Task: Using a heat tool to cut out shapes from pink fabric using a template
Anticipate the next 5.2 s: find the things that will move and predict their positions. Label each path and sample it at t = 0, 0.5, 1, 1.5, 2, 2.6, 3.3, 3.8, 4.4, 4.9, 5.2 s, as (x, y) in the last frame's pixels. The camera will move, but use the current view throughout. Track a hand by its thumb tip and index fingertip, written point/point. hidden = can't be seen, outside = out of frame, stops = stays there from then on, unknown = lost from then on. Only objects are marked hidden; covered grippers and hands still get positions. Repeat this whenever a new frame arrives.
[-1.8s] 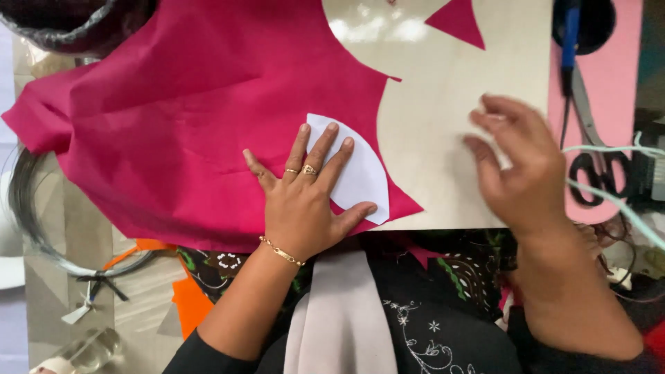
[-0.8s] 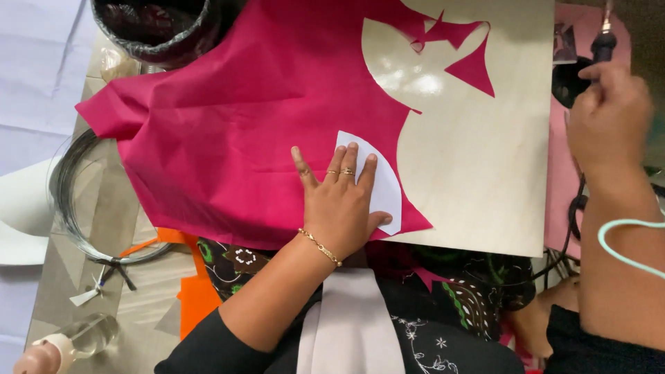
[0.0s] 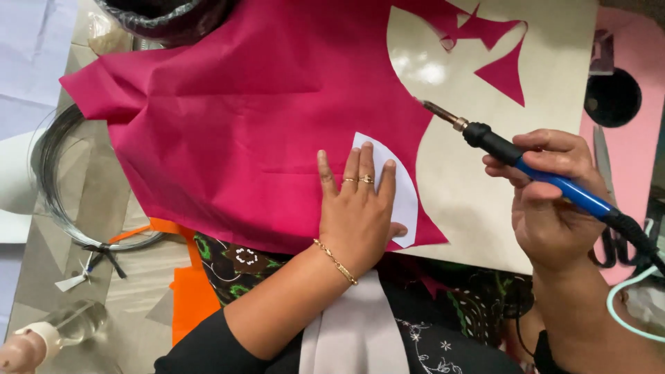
blue and black soldering iron: (530, 166) (458, 148) (435, 140) (434, 140) (436, 139) (434, 139) (438, 140) (446, 144) (457, 150) (468, 158) (473, 164)
right hand: (543, 189)/(528, 159) (431, 158)/(450, 146) (419, 155)/(433, 144) (417, 157)/(431, 146) (416, 155)/(429, 144) (415, 154)/(429, 143) (418, 156)/(430, 145) (424, 158)/(437, 148) (434, 164)/(448, 154) (446, 171)/(460, 161) (450, 176)/(462, 165)

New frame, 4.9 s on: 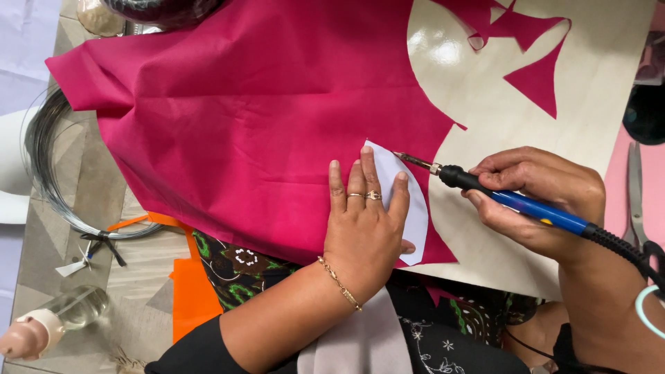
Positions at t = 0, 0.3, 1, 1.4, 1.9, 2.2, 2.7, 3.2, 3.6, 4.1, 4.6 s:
blue and black soldering iron: (497, 194) (500, 200) (513, 220) (515, 231) (519, 244) (518, 245) (512, 245) (510, 254) (510, 267) (505, 283) (503, 294)
left hand: (406, 256)/(402, 174) (407, 253)/(398, 173) (405, 253)/(397, 173) (405, 254)/(407, 179) (407, 250)/(408, 177) (410, 248)/(409, 179) (411, 248)/(410, 178) (412, 248)/(410, 178) (413, 249)/(412, 179) (414, 248)/(416, 184) (415, 248)/(417, 184)
right hand: (465, 194)/(482, 186) (470, 200)/(485, 190) (480, 218)/(498, 210) (486, 229)/(500, 221) (490, 239)/(507, 233) (491, 237)/(507, 235) (484, 236)/(501, 234) (487, 244)/(504, 242) (485, 255)/(503, 257) (484, 269)/(502, 273) (483, 276)/(501, 284)

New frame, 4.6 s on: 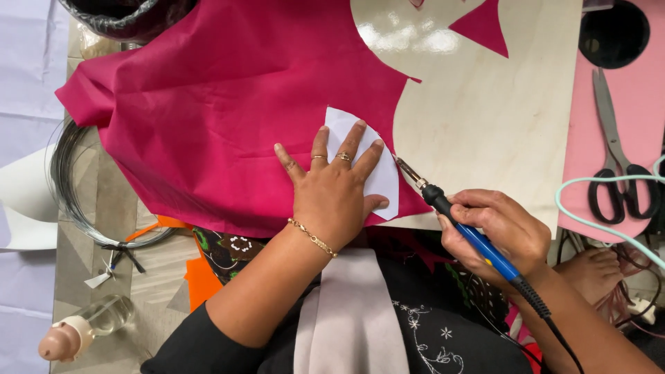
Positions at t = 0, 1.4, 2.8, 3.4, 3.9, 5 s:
blue and black soldering iron: (460, 224) (457, 255) (446, 270) (434, 277) (428, 283) (424, 306)
left hand: (387, 205)/(378, 142) (386, 204)/(383, 149) (383, 207)/(384, 161) stops
right hand: (440, 211)/(456, 215) (462, 239)/(460, 247) (431, 251)/(440, 258) (422, 257)/(430, 264) (418, 265)/(426, 270) (416, 286)/(421, 293)

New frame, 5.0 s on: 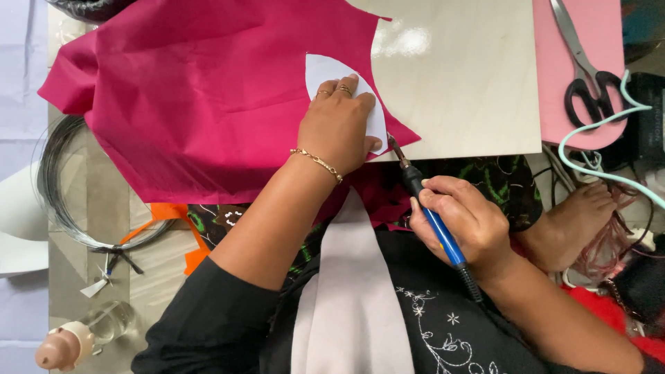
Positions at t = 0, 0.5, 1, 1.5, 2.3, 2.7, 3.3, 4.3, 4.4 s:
blue and black soldering iron: (428, 211) (429, 220) (430, 226) (430, 233) (456, 238) (454, 110) (481, 37) outside outside
right hand: (417, 193)/(423, 199) (418, 201)/(424, 208) (419, 214)/(427, 215) (419, 222)/(428, 223) (444, 220)/(451, 224) (399, 129)/(437, 103) (421, 67)/(469, 29) (332, 28)/outside (330, 25)/outside

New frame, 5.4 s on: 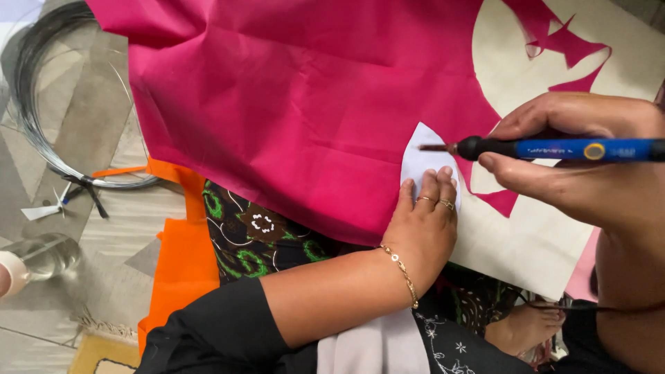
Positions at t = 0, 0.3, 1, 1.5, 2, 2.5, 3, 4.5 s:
blue and black soldering iron: (525, 149) (501, 154) (484, 157) (484, 156) (486, 149) (489, 141) (494, 135) (502, 121)
left hand: (447, 220)/(453, 182) (447, 220)/(452, 184) (448, 220)/(452, 184) (449, 221)/(453, 185) (447, 223)/(454, 186) (446, 224)/(456, 188) (447, 213)/(452, 180) (442, 205)/(450, 181)
right hand: (483, 149)/(500, 142) (460, 160)/(483, 150) (451, 163)/(467, 159) (453, 160)/(467, 156) (456, 154)/(471, 148) (457, 144)/(475, 141) (457, 139)/(479, 135) (464, 121)/(486, 119)

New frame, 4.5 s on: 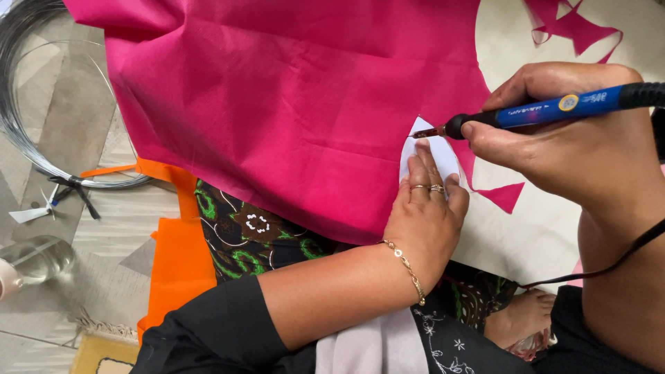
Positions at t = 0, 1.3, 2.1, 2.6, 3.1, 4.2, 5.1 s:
blue and black soldering iron: (507, 117) (520, 98) (524, 89) (527, 86) (528, 87) (653, 189) (495, 284)
left hand: (442, 202)/(450, 177) (443, 202)/(452, 175) (442, 200)/(451, 175) (442, 201)/(451, 174) (442, 200)/(452, 175) (442, 183)/(448, 173) (440, 127)/(439, 141)
right hand: (466, 118)/(489, 115) (471, 98)/(496, 95) (474, 90)/(501, 90) (473, 87)/(502, 88) (475, 90)/(507, 87) (599, 172)/(639, 152) (469, 246)/(492, 268)

